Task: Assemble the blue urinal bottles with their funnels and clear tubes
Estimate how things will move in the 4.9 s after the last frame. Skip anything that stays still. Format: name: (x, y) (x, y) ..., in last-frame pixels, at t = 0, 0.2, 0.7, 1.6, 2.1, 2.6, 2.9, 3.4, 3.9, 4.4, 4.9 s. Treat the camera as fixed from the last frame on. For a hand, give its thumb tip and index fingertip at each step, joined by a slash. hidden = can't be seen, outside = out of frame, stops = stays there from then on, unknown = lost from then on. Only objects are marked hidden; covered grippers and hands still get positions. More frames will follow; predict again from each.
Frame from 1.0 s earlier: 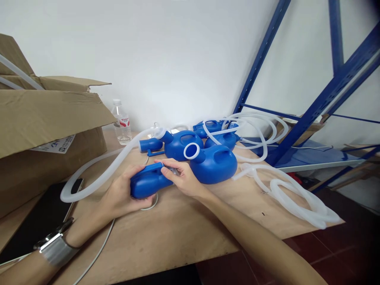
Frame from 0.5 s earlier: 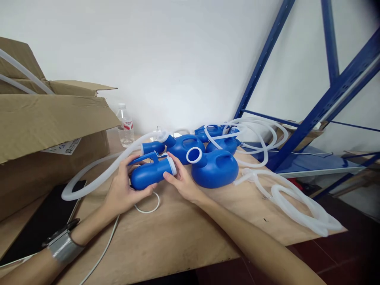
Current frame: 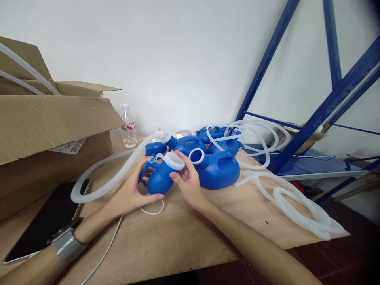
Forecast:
small blue funnel cup with white lid: (163, 175) (160, 177) (158, 174) (158, 174) (159, 175) (159, 178) (164, 181) (168, 178) (150, 185) stops
coiled clear tube with cap: (293, 203) (293, 203) (293, 203) (260, 166) (249, 163) (231, 142) (206, 142) (200, 162) (191, 184) (198, 184) (182, 178)
left hand: (161, 191)/(153, 159) (159, 188)/(149, 151) (162, 184)/(156, 163) (164, 185)/(159, 163) (164, 185)/(161, 166) (165, 189)/(157, 159) (154, 188)/(167, 170) (170, 195)/(174, 166) (153, 117)/(182, 121) (177, 136)/(187, 150) (197, 144)/(190, 151)
right hand: (168, 173)/(172, 149) (157, 189)/(167, 146) (204, 172)/(196, 168) (250, 149)/(257, 139) (237, 150)/(247, 132) (229, 124)/(232, 109) (200, 120)/(199, 101) (168, 127)/(177, 96) (164, 117)/(161, 116) (189, 165)/(178, 152) (196, 174)/(202, 141)

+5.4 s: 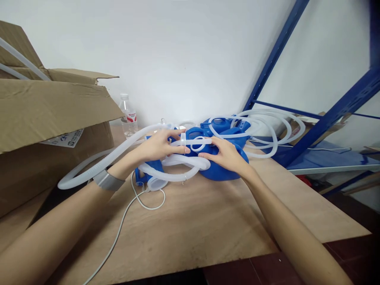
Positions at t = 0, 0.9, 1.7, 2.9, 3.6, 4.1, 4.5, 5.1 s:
blue urinal bottle with handle: (223, 162) (223, 168) (218, 172) (216, 174) stops
coiled clear tube with cap: (177, 162) (176, 167) (171, 168) (170, 165) (171, 157) (170, 155) (173, 154) (172, 152)
left hand: (192, 150)/(190, 138) (193, 159)/(195, 136) (189, 166)/(199, 142) (193, 166)/(186, 146) (190, 165)/(191, 140) (188, 163)/(187, 143) (190, 162)/(183, 151) (183, 163)/(191, 142)
right hand: (198, 152)/(201, 144) (204, 161)/(197, 141) (200, 169)/(192, 157) (205, 175)/(199, 153) (204, 173)/(201, 151) (204, 168)/(202, 150) (203, 171)/(201, 151) (204, 168)/(200, 151)

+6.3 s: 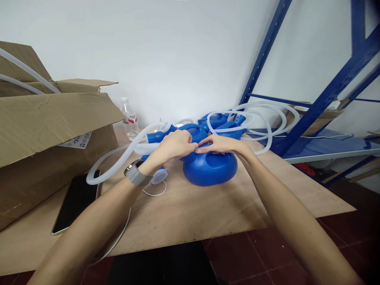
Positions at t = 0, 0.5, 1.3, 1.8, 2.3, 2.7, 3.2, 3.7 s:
blue urinal bottle with handle: (210, 165) (210, 165) (210, 165) (212, 165) (225, 159) (222, 157) stops
coiled clear tube with cap: (146, 148) (146, 148) (147, 149) (149, 149) (167, 142) stops
left hand: (194, 146)/(188, 150) (194, 147)/(188, 151) (191, 146)/(188, 151) (196, 146)/(189, 149) (162, 160)/(159, 161) (163, 168)/(158, 151) (163, 179)/(166, 158) (161, 202)/(172, 162)
right hand: (194, 154)/(196, 152) (195, 155)/(195, 152) (196, 154)/(196, 152) (195, 153)/(194, 149) (209, 141)/(207, 142) (216, 135)/(212, 131) (177, 170)/(186, 147) (175, 159)/(171, 156)

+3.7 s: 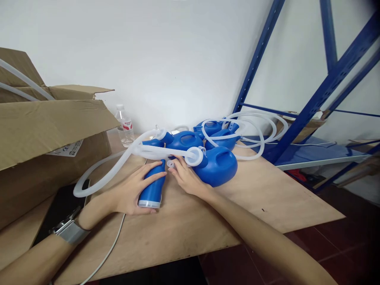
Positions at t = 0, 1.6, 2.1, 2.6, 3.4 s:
small blue funnel cup with white lid: (153, 186) (141, 179) (143, 181) (139, 186) (145, 186)
left hand: (155, 214)/(167, 171) (114, 162)/(157, 159) (115, 171)/(153, 165) (110, 182)/(160, 168) (128, 192)/(163, 168)
right hand: (169, 168)/(166, 164) (170, 170)/(167, 168) (169, 170)/(167, 169) (167, 169)/(168, 174) (174, 172)/(167, 166)

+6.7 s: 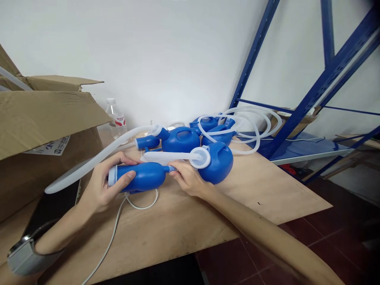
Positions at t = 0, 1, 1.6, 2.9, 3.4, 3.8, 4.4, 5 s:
small blue funnel cup with white lid: (141, 177) (137, 169) (141, 171) (144, 174) (143, 172) (146, 175) (156, 196) (157, 197)
coiled clear tube with cap: (170, 157) (168, 152) (167, 153) (162, 151) (159, 151) (160, 152) (160, 154) (173, 156)
left hand: (136, 170)/(133, 168) (123, 160)/(128, 160) (129, 162)/(131, 162) (141, 176)/(140, 167) (140, 171)/(139, 166) (138, 179)/(142, 166) (137, 175)/(141, 170) (153, 179)/(156, 161)
right hand: (170, 172)/(164, 170) (172, 162)/(168, 168) (172, 162)/(170, 158) (168, 168)/(168, 169) (168, 163)/(168, 167) (174, 157)/(173, 158) (175, 162)/(174, 151) (187, 158)/(181, 145)

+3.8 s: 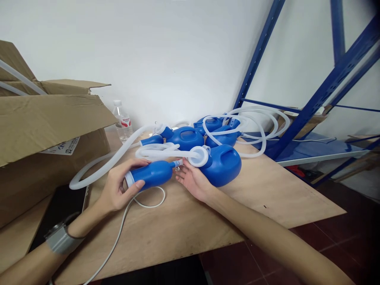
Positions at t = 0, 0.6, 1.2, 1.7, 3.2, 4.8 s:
small blue funnel cup with white lid: (151, 175) (161, 195) (162, 196) (188, 200) (242, 172) (243, 182)
blue urinal bottle with handle: (222, 165) (221, 168) (229, 164) (245, 152) (250, 140) (247, 140)
coiled clear tube with cap: (165, 152) (165, 154) (178, 157) (211, 159) (240, 146) (228, 148)
left hand: (144, 179)/(147, 166) (143, 175)/(147, 170) (158, 178)/(161, 161) (163, 189)/(170, 176) (163, 190)/(169, 183) (164, 192)/(168, 185)
right hand: (178, 158)/(177, 159) (180, 162)/(178, 151) (191, 158)/(186, 145) (236, 152)/(225, 149) (263, 134)/(255, 149) unknown

